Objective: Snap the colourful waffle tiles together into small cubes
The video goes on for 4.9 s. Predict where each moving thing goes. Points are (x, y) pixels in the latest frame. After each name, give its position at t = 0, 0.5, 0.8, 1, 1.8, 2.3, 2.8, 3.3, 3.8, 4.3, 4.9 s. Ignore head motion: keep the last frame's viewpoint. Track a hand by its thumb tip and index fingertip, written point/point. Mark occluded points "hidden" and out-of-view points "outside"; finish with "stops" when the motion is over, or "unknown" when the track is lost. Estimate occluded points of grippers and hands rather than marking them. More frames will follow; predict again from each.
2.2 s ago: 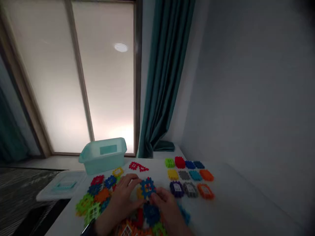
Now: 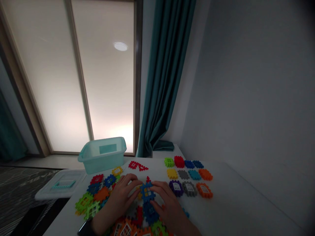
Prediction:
blue square window waffle tile: (147, 192) (146, 190) (146, 189) (148, 189) (158, 182) (175, 174) (200, 169) (204, 161) (200, 162) stops
left hand: (137, 189)/(142, 185) (140, 199)/(142, 183) (141, 198)/(142, 182) (143, 199)/(143, 183) (153, 192)/(153, 179) (165, 184)/(166, 173) (161, 176)/(163, 172) stops
right hand: (155, 200)/(149, 191) (154, 199)/(148, 191) (157, 199)/(149, 193) (156, 199)/(150, 191) (162, 191)/(157, 183) (178, 184)/(174, 176) (201, 175)/(198, 168) (205, 166)/(203, 161) (202, 167)/(200, 161) (200, 168)/(198, 162) (204, 167)/(199, 164)

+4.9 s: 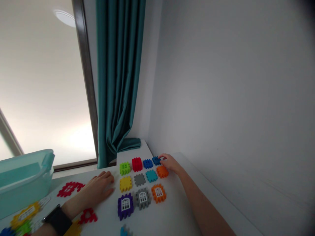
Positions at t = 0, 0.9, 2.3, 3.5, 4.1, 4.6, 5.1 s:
blue square window waffle tile: (157, 160) (155, 160) (142, 170) stops
red triangular waffle tile: (88, 216) (88, 216) (87, 215) (58, 228) (54, 231) (47, 232) (57, 233)
left hand: (112, 189)/(114, 187) (111, 187)/(113, 184) outside outside/(52, 220) outside/(53, 215) outside/(50, 223) outside/(52, 222)
right hand: (162, 163)/(158, 160) (155, 158)/(152, 156) (83, 227)/(78, 219) (72, 230)/(54, 233) outside outside (65, 218)/(67, 217)

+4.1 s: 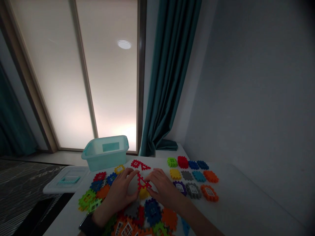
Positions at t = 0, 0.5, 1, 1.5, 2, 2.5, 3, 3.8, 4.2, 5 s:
red triangular waffle tile: (142, 182) (141, 181) (145, 184) (147, 188) (142, 181) (144, 180) (140, 179) (142, 180) (141, 181) (167, 188)
left hand: (135, 191)/(140, 174) (137, 190)/(140, 177) (139, 194)/(143, 176) (140, 190)/(143, 187) (135, 181)/(139, 179) (139, 182)/(139, 187) (135, 177)/(136, 184) (137, 185)/(140, 178) (137, 186)/(140, 178) (142, 194)/(147, 189)
right hand: (148, 187)/(144, 184) (147, 184)/(144, 185) (150, 177)/(150, 177) (148, 179)/(148, 178) (149, 186)/(144, 183) (149, 181)/(145, 176) (146, 198)/(142, 171) (147, 196)/(143, 172) (147, 197)/(141, 174) (174, 205)/(166, 182)

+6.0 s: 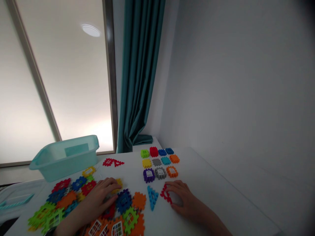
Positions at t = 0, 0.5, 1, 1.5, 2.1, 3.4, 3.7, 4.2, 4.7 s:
blue square window waffle tile: (124, 200) (124, 200) (124, 200) (124, 200) (124, 200) (124, 200) (122, 199) (121, 193) (120, 189)
left hand: (115, 196)/(121, 191) (116, 195)/(121, 191) (141, 203)/(148, 195) (165, 208)/(167, 196) (162, 214)/(167, 191) (111, 199)/(118, 188) (111, 197)/(117, 189) (111, 200)/(116, 189) (117, 200)/(119, 181)
right hand: (174, 206)/(165, 191) (169, 218)/(162, 198) (172, 216)/(166, 195) (172, 217)/(166, 199) (171, 223)/(167, 196) (132, 210)/(123, 201) (129, 208)/(123, 202) (126, 200)/(123, 193) (127, 195)/(122, 187)

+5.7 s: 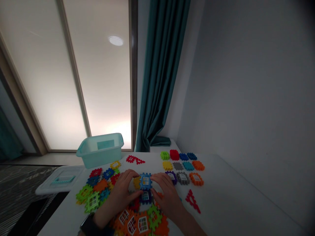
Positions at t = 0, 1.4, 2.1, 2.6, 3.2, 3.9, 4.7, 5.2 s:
left hand: (140, 191)/(140, 179) (137, 182)/(138, 183) (138, 193)/(141, 178) (139, 193)/(141, 182) (140, 195)/(145, 177) (139, 191)/(140, 175) (140, 195)/(144, 177) (139, 192)/(141, 178)
right hand: (154, 188)/(150, 180) (154, 193)/(148, 189) (154, 190)/(149, 188) (153, 189)/(148, 188) (153, 182)/(155, 188) (155, 189)/(149, 181) (154, 181)/(152, 183) (152, 194)/(147, 179)

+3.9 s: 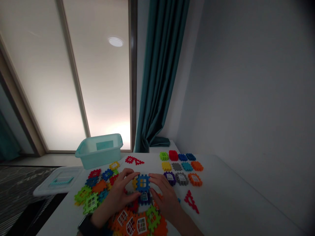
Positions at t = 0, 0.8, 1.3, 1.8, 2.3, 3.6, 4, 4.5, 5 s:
blue square window waffle tile: (143, 183) (147, 186) (144, 184) (149, 183) (166, 176) (193, 154) stops
left hand: (138, 192)/(139, 175) (139, 195)/(143, 178) (138, 193)/(140, 178) (145, 192)/(144, 179) (160, 184)/(161, 173) (159, 167)/(159, 163) stops
right hand: (153, 189)/(147, 182) (152, 181)/(151, 184) (150, 194)/(146, 180) (153, 192)/(150, 181) (172, 185)/(168, 176) (199, 158)/(195, 154) stops

